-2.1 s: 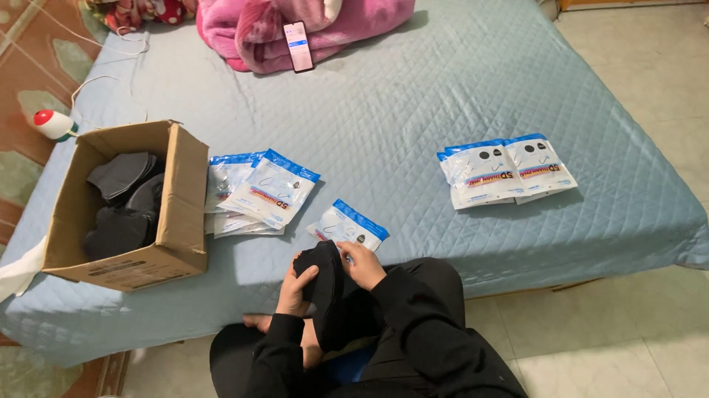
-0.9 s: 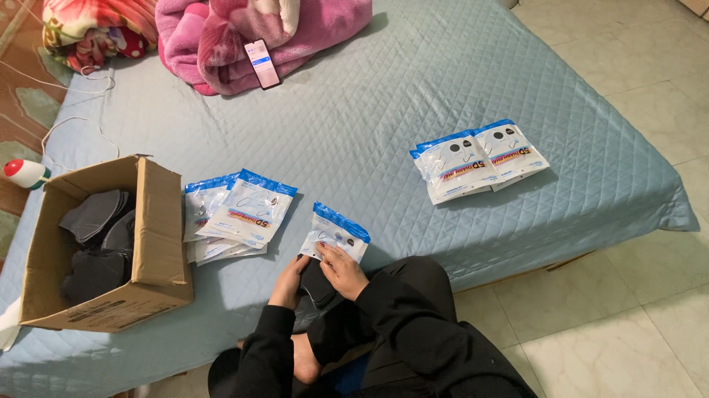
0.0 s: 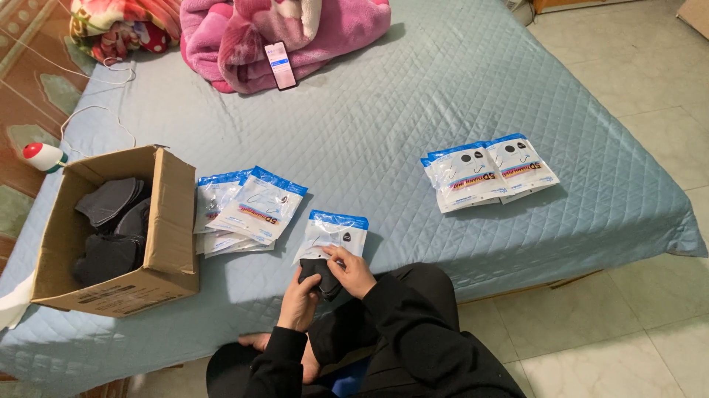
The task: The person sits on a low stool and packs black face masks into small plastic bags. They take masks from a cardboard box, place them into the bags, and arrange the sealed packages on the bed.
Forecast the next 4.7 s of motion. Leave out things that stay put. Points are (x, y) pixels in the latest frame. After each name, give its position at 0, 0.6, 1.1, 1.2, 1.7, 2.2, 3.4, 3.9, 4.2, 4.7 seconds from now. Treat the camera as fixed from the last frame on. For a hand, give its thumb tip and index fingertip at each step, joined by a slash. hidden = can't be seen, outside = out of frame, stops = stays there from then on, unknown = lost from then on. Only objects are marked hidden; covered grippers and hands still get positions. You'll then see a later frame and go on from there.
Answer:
white and blue plastic mask bag: (331, 240) (338, 243) (344, 242) (341, 240) (336, 237) (336, 237) (427, 174) (516, 157) (507, 159) (507, 159)
left hand: (316, 278)/(317, 262) (324, 272)/(308, 259) (328, 264)/(329, 269) (328, 264)/(329, 259) (337, 263)/(338, 251) (294, 249)/(299, 254) (348, 261)/(346, 245) (349, 263)/(347, 245) (346, 264)/(341, 243) (350, 285)/(346, 282)
right hand: (329, 265)/(334, 264) (323, 268)/(327, 255) (326, 262)/(330, 262) (324, 263)/(328, 264) (327, 259)/(331, 259) (330, 260)/(331, 257) (443, 186)/(442, 186) (521, 171)/(532, 174) (542, 189)/(561, 186) (309, 269)/(304, 250)

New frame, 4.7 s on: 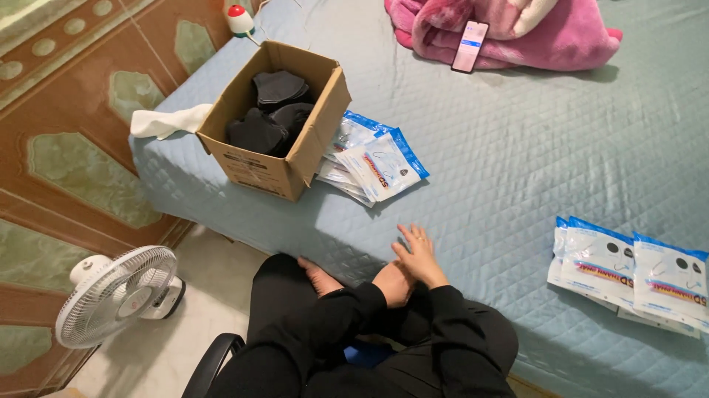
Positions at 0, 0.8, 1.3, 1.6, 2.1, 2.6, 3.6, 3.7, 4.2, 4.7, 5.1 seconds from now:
thick stack of black masks: (256, 133) (256, 133) (262, 134) (269, 135) (297, 123) (425, 246) (406, 234) (401, 219) (438, 241) (448, 239) (442, 242)
left hand: (421, 285)/(417, 278) (278, 135)/(292, 126) (266, 134)/(277, 128) (253, 131)/(261, 131) (300, 131)/(295, 102) (415, 248)/(407, 237) (396, 226)/(388, 218) (389, 215)/(381, 210) (431, 253)/(424, 240) (431, 248)/(411, 234) (428, 237)/(419, 210)
right hand: (392, 244)/(397, 224) (381, 268)/(396, 226) (380, 268)/(396, 226) (379, 268)/(395, 226) (379, 259)/(395, 224) (416, 250)/(428, 228) (422, 248)/(425, 242) (436, 240)/(436, 240) (458, 239)/(441, 230) (458, 236)/(440, 233) (449, 239)/(432, 237)

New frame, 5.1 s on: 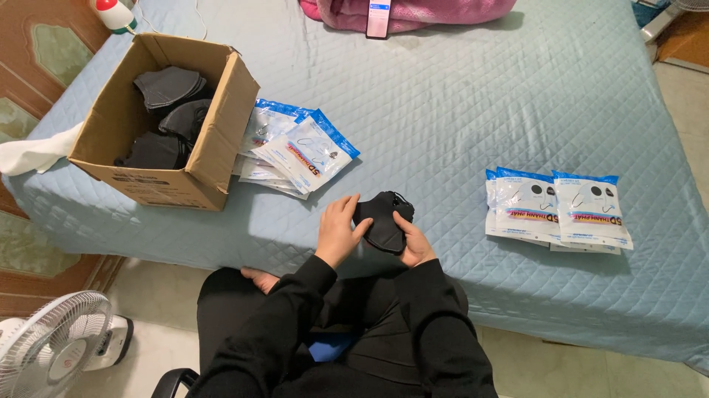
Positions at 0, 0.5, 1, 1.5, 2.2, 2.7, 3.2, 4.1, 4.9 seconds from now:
thick stack of black masks: (383, 221) (386, 221) (420, 210) (421, 211) (412, 216) (411, 219) (412, 225) stops
single black face mask: hidden (377, 209) (363, 189) (369, 217) (370, 223) stops
left hand: (372, 219)/(358, 193) (366, 217)/(360, 213) (340, 195)/(335, 191) (352, 218)/(342, 203) (324, 288)/(317, 289) (332, 287)/(323, 291) (333, 291)/(327, 293) (343, 305)/(330, 304) (319, 275)/(283, 284)
right hand: (396, 215)/(380, 217) (399, 210)/(381, 211) (426, 204)/(417, 205) (428, 205)/(419, 203) (432, 214)/(407, 206) (429, 216)/(409, 209) (430, 221)/(411, 216) (422, 219)/(408, 221) (425, 224)/(410, 223)

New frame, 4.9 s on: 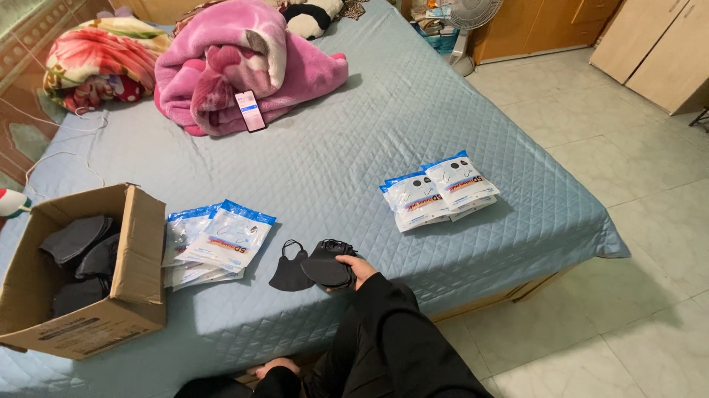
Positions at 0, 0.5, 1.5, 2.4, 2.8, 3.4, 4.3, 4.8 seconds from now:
thick stack of black masks: (328, 264) (328, 263) (342, 257) (325, 273) (323, 275) (320, 277) stops
single black face mask: hidden hidden (288, 241) (288, 278) stops
left hand: (282, 351)/(250, 379) (299, 343)/(296, 351) (268, 257)/(269, 256) (273, 284)/(269, 270) (297, 297)/(280, 264) (297, 297)/(283, 266) (281, 283)/(266, 263) (295, 284)/(283, 272)
right hand: (338, 255)/(328, 261) (332, 255)/(329, 258) (341, 255)/(335, 254) (329, 270)/(328, 266) (327, 271)/(326, 270) (327, 275)/(325, 273) (328, 271)/(326, 266) (323, 274)/(319, 265)

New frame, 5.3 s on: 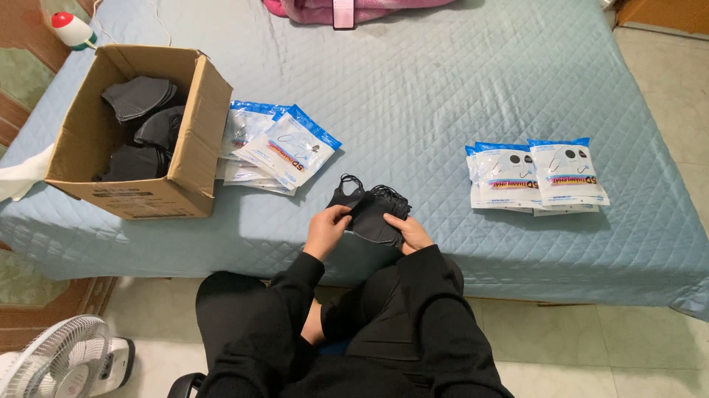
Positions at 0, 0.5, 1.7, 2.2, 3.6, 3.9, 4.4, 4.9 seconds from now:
thick stack of black masks: (379, 217) (403, 204) (401, 206) (397, 206) (393, 207) (393, 207) (388, 209) (384, 214)
single black face mask: (364, 208) (348, 203) (351, 209) stops
left hand: (348, 219)/(349, 212) (329, 208)/(328, 200) (329, 212)/(329, 202) (329, 212)/(330, 204) (321, 205)/(316, 203) (321, 206)/(314, 203) (329, 206)/(323, 199) (358, 210)/(351, 198)
right hand: (385, 216)/(383, 207) (405, 203)/(399, 200) (405, 205)/(399, 202) (404, 207)/(397, 203) (399, 208)/(394, 203) (398, 208)/(393, 203) (394, 213)/(392, 207) (388, 217)/(388, 207)

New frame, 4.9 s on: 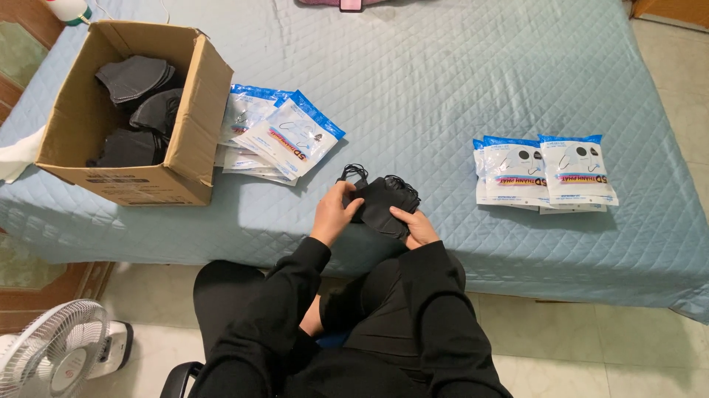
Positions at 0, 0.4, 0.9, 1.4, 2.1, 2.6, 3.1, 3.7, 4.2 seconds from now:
thick stack of black masks: (387, 206) (403, 201) (404, 200) (392, 203) (384, 208) (383, 209) (381, 208) (383, 208) (405, 199)
single black face mask: (379, 203) (362, 190) (351, 199) (350, 199) (350, 199) (350, 199) (350, 199) (350, 199) hidden
single black face mask: hidden hidden hidden hidden hidden hidden hidden (373, 207) (351, 194)
left hand: (361, 201)/(354, 189) (342, 185)/(341, 179) (329, 198)/(328, 191) (331, 199)/(322, 187) (357, 223)/(347, 185) (356, 222)/(349, 193) (359, 206)/(351, 184) (350, 205)/(349, 200) (328, 196)/(327, 193)
right hand: (391, 209)/(391, 199) (403, 199)/(402, 193) (407, 195)/(402, 192) (395, 202)/(392, 196) (388, 208)/(387, 199) (387, 210)/(387, 200) (388, 209)/(388, 199) (392, 204)/(391, 196) (409, 195)/(402, 192)

